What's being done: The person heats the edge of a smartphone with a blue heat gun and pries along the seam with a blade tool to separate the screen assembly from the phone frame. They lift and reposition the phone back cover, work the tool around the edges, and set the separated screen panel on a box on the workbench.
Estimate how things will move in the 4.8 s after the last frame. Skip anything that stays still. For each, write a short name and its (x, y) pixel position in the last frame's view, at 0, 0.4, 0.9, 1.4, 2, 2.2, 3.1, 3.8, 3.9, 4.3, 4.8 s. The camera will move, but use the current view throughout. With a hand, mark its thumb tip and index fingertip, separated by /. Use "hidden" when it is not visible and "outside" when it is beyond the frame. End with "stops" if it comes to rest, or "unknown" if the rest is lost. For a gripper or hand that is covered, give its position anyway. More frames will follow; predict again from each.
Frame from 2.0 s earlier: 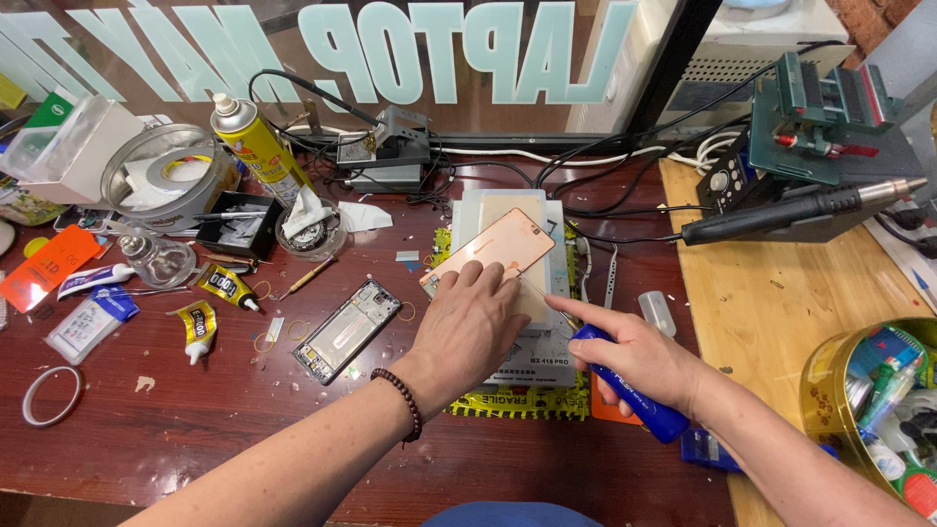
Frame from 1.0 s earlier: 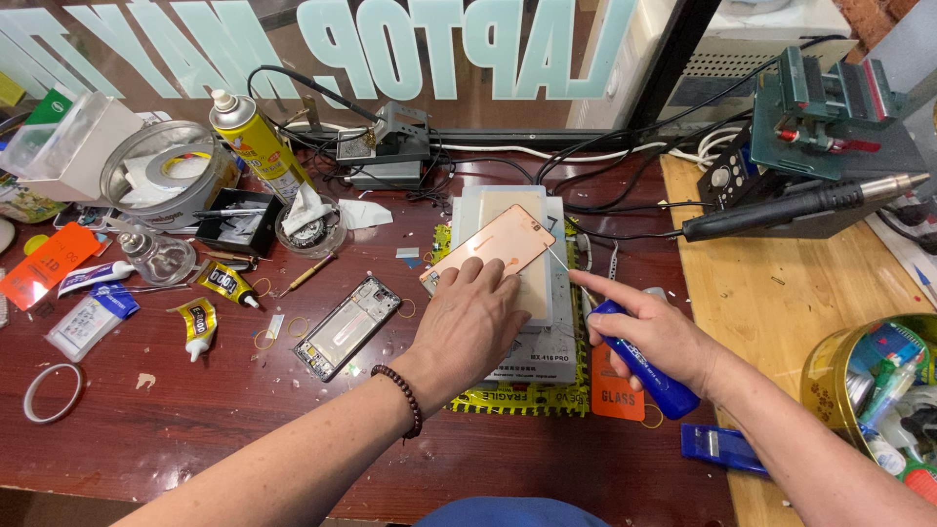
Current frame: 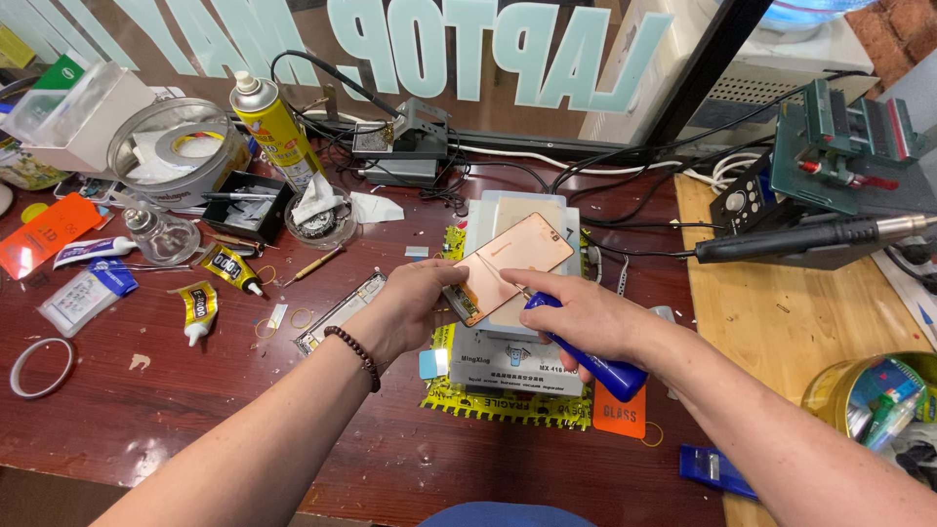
copper-backed phone screen panel: (507, 268) (508, 267) (509, 266) (510, 266) (510, 266) (511, 265) (510, 266) (507, 262) (507, 257) (509, 229) (570, 189)
blue rotary tool with thin metal tip: (584, 347) (583, 343) (582, 343) (579, 343) (578, 344) (577, 345) (576, 348) (644, 328) (661, 331) (672, 334) (677, 325)
left hand: (463, 268)/(467, 269) (464, 269)/(472, 271) (465, 269)/(473, 273) (466, 271)/(471, 276) (469, 272)/(474, 275) (468, 272)/(471, 275) (468, 271)/(472, 274) (465, 263)/(470, 268) (458, 260)/(468, 265) (473, 262)/(484, 256) (495, 221)/(492, 209)
right hand: (521, 319)/(501, 274) (520, 317)/(499, 275) (518, 315)/(498, 273) (515, 313)/(498, 274) (517, 314)/(498, 273) (517, 312)/(500, 271) (515, 318)/(497, 272) (589, 279)/(584, 231) (611, 280)/(605, 240) (644, 276)/(639, 249) (669, 267)/(657, 257)

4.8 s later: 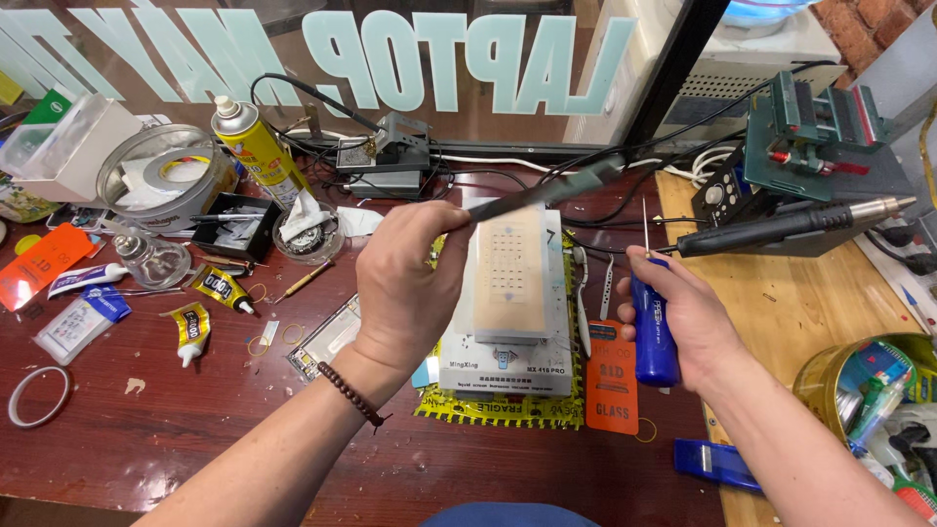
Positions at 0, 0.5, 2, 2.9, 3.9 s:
copper-backed phone screen panel: (536, 192) (511, 203) (497, 265) stops
blue rotary tool with thin metal tip: (653, 319) (663, 335) (476, 352) (254, 360) (354, 364)
left hand: (462, 227)/(458, 216) (470, 239)/(465, 234) (407, 226)/(411, 222) (278, 245)/(287, 242) (353, 228)/(357, 226)
right hand: (640, 262)/(631, 253) (641, 289)/(643, 287) (415, 304)/(424, 315) (204, 310)/(228, 324) (314, 295)/(329, 319)

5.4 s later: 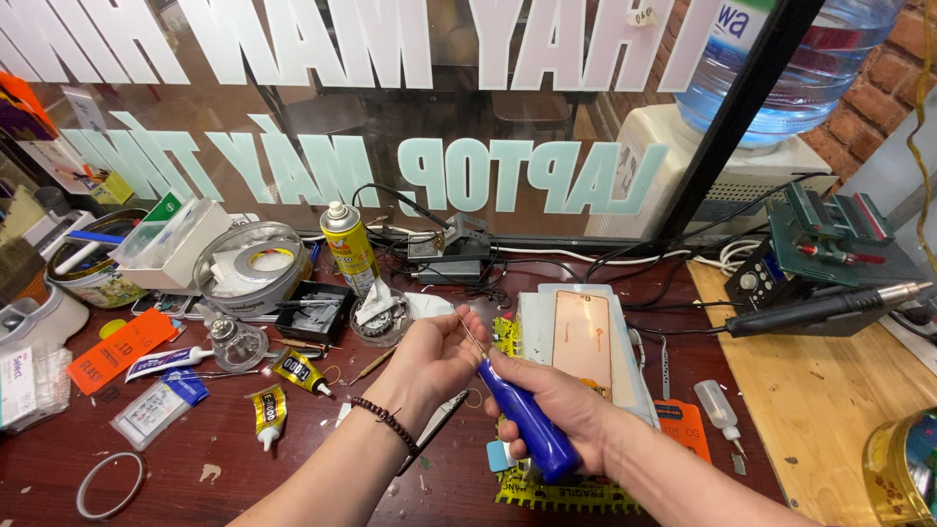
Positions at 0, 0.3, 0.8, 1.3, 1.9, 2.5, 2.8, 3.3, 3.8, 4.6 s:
blue rotary tool with thin metal tip: (524, 416) (510, 424) (473, 421) (477, 421) (457, 428) (502, 429) (520, 428) (565, 433) (615, 467) (719, 419)
left hand: (452, 313)/(463, 308) (445, 313)/(449, 310) (412, 307)/(416, 303) (419, 312)/(427, 309) (403, 315)/(403, 318) (445, 318)/(454, 315) (465, 317)/(468, 314) (485, 314)/(494, 319) (471, 332)/(479, 338) (541, 351)/(532, 352)
right hand: (501, 348)/(493, 383) (480, 361)/(480, 411) (439, 357)/(444, 403) (449, 355)/(446, 395) (418, 367)/(424, 393) (473, 373)/(475, 398) (480, 376)/(482, 385) (516, 378)/(514, 387) (560, 432)/(546, 426) (676, 377)/(673, 352)

